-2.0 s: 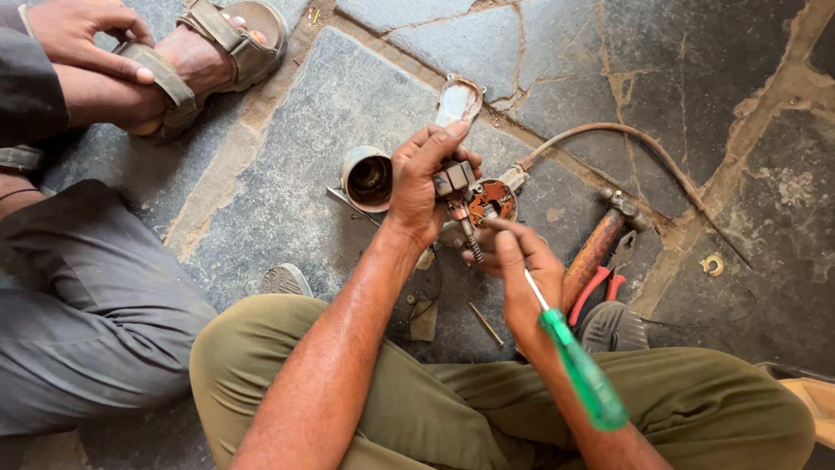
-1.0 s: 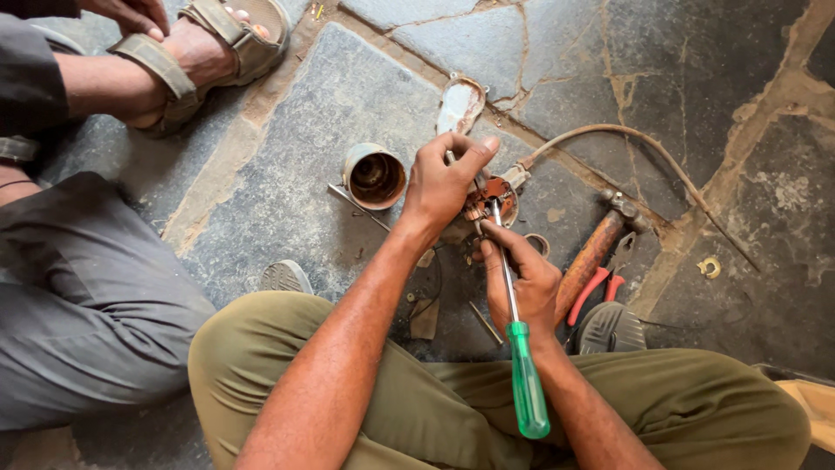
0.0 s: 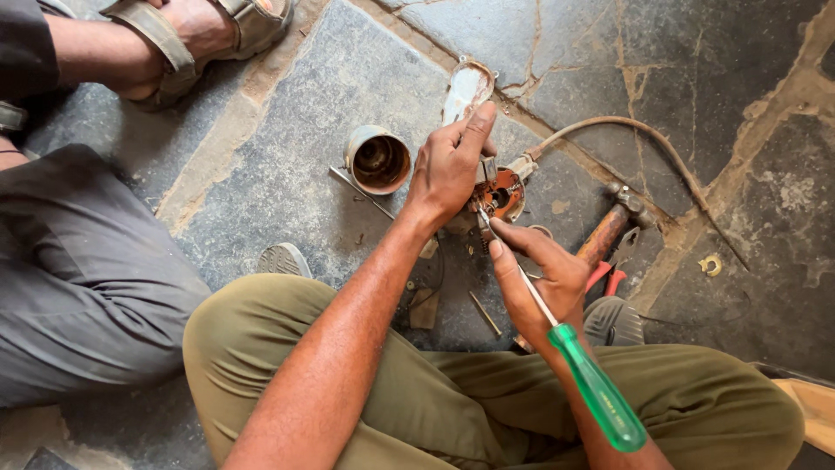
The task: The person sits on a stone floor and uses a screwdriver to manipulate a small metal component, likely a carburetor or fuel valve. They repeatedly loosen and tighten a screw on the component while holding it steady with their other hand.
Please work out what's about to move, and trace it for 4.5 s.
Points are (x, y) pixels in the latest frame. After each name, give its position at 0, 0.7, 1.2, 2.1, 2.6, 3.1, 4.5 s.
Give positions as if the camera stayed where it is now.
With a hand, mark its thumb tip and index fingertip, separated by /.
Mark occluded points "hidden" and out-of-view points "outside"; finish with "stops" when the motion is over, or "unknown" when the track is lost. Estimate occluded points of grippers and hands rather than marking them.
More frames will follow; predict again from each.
green-handled screwdriver: (561, 334) (532, 331) (533, 327) (523, 333) (541, 328) (552, 324) (561, 321)
left hand: (483, 108)/(487, 158) (446, 108)/(464, 145) (441, 106)/(455, 149) (444, 107)/(462, 147) (448, 108)/(465, 145) stops
right hand: (498, 247)/(498, 220) (485, 237)/(487, 217) (484, 236)/(488, 216) (480, 239)/(483, 221) (486, 239)/(488, 219) (493, 236)/(493, 213) (498, 232)/(497, 214)

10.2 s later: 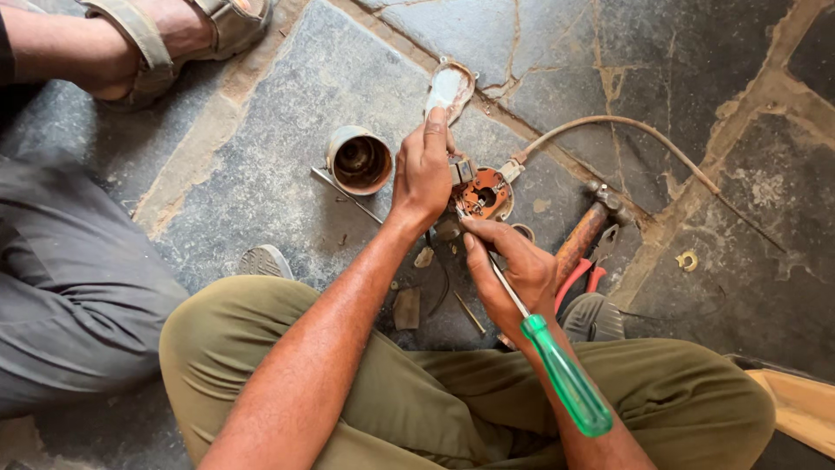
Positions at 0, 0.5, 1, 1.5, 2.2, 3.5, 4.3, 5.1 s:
green-handled screwdriver: (532, 324) (497, 332) (520, 336) (568, 317) (576, 303) (469, 424) (535, 394) (466, 329)
motor armature with worm shaft: (459, 176) (461, 175) (458, 173) (457, 172) (417, 193) outside (327, 436) (357, 288)
left hand: (434, 112)/(447, 154) (435, 110)/(448, 151) (426, 107)/(442, 148) (427, 101)/(451, 137) (352, 98)/(407, 147) outside (296, 418)/(283, 402) (366, 239)/(364, 249)
right hand: (473, 241)/(471, 219) (465, 244)/(461, 223) (470, 242)/(471, 227) (494, 229)/(491, 211) (537, 248)/(544, 239) outside/(467, 464) (515, 400)/(523, 388) (476, 334)/(463, 308)

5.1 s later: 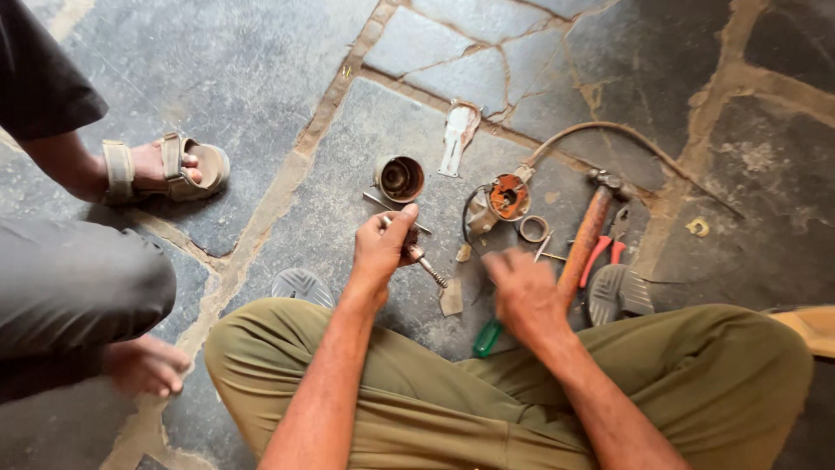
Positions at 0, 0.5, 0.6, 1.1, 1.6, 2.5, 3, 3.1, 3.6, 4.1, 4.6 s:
motor armature with worm shaft: (408, 248) (418, 224) (419, 224) (434, 245) (421, 254) (424, 250) (427, 252) (429, 253) (429, 252) (407, 275) (406, 276)
small piece of sandpaper: (450, 296) (440, 292) (441, 289) (474, 249) (478, 248) (468, 249) (466, 252) (469, 253) (468, 254) (456, 286) (457, 284)
left hand: (411, 207)/(410, 221) (413, 189)/(420, 199) (416, 188)/(422, 198) (441, 212)/(443, 213) (420, 220)/(426, 224) (418, 220)/(427, 221) (414, 220)/(427, 224) (417, 220)/(430, 224) (417, 220)/(434, 228) (395, 223)/(404, 247) (395, 223)/(402, 247)
right hand: (506, 285)/(492, 264) (461, 295)/(453, 284) (458, 291)/(456, 280) (469, 255)/(472, 250) (459, 255)/(455, 245) (434, 263)/(439, 249) (434, 270)/(447, 250) (436, 269)/(450, 252) (441, 267)/(447, 257) (432, 286)/(435, 283) (433, 282)/(436, 281)

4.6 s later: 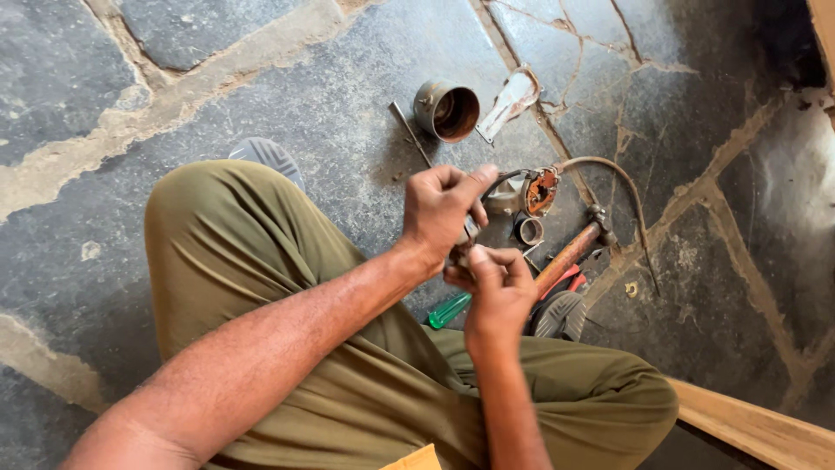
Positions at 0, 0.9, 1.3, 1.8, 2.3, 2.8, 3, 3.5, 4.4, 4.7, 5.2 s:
small piece of sandpaper: (465, 255) (467, 259) (468, 262) (462, 258) (470, 250) (471, 256) (467, 255) (466, 257) (491, 250) (472, 260) (477, 261)
left hand: (490, 170)/(477, 200) (489, 172)/(477, 200) (491, 177)/(479, 204) (487, 179)/(473, 205) (490, 168)/(476, 193) (495, 176)/(480, 200) (492, 181)/(475, 202) (491, 181)/(474, 201) (511, 176)/(501, 197) (500, 176)/(488, 204) (511, 180)/(495, 203)
right hand: (477, 250)/(477, 248) (473, 260)/(477, 259) (469, 269)/(475, 270) (473, 261)/(477, 260) (466, 255)/(479, 249) (479, 256)/(483, 261) (473, 261)/(480, 261) (472, 251)/(474, 258) (485, 260)/(497, 258) (481, 256)/(477, 259) (483, 259)/(481, 260)

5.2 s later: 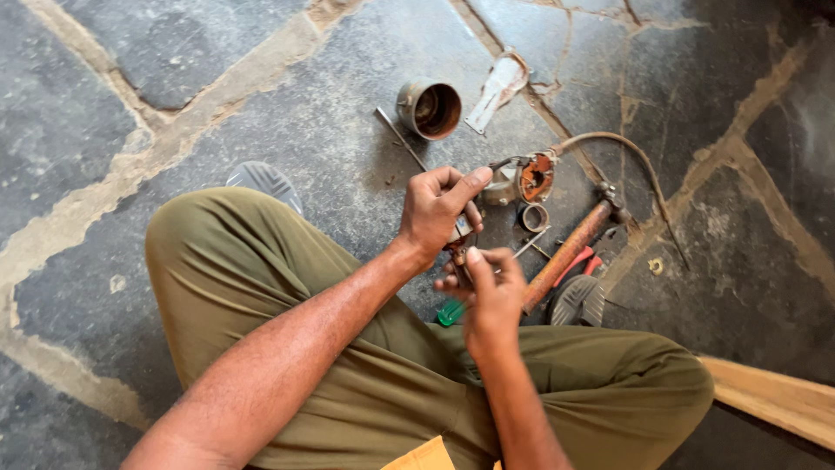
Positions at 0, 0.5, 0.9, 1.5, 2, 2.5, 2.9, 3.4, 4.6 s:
left hand: (483, 172)/(472, 197) (484, 178)/(469, 198) (489, 179)/(470, 196) (467, 167)/(464, 198) (478, 172)/(472, 202) (475, 169)/(472, 199) (483, 171)/(482, 192) (473, 170)/(470, 191) (467, 167)/(464, 181)

